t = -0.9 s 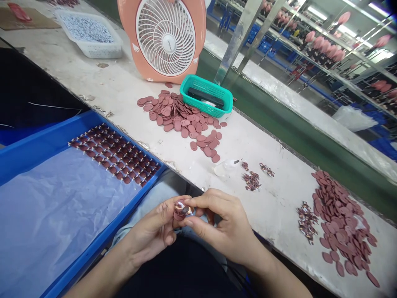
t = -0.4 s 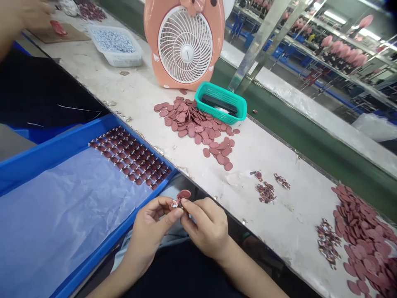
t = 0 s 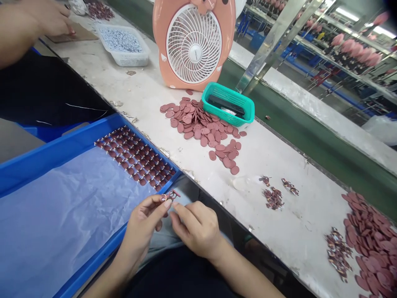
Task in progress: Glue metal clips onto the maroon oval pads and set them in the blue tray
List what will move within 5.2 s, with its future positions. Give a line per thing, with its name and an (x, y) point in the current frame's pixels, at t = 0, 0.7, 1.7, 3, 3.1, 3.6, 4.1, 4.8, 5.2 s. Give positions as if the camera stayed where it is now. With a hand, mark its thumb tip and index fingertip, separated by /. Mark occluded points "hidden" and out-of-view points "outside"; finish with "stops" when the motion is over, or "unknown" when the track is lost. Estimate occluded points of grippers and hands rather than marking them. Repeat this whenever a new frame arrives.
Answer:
maroon oval pad with metal clip: (172, 196) (147, 188) (148, 188) (151, 189) stops
maroon oval pad: hidden hidden hidden (215, 222) (210, 225) (172, 214) (197, 233) (200, 234) (201, 234)
translucent glue bottle: hidden hidden hidden (239, 221) (232, 221) (262, 238) (280, 280) stops
left hand: (171, 200)/(166, 202) (144, 189)/(141, 187) (147, 185)/(143, 185) (223, 230)/(222, 217) (213, 234)/(214, 219) (165, 216)/(176, 204) (194, 241)/(199, 219) (197, 243)/(201, 221) (198, 243)/(202, 221)
right hand: (175, 216)/(174, 207) (203, 219)/(200, 214) (214, 215)/(210, 210) (223, 224)/(226, 212) (220, 223)/(222, 209) (260, 253)/(249, 215) outside/(264, 248) outside/(260, 245) outside/(263, 247)

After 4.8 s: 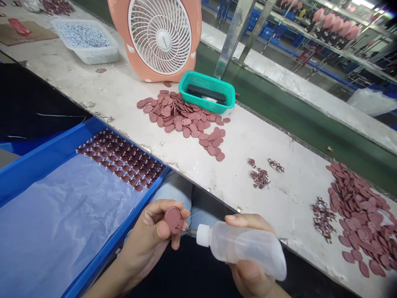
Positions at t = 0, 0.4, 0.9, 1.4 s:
translucent glue bottle: (244, 248) (248, 247) (249, 246) (246, 238)
right hand: (245, 275)/(232, 221) (251, 272)/(236, 222) (253, 265)/(239, 220) (248, 252)/(238, 216)

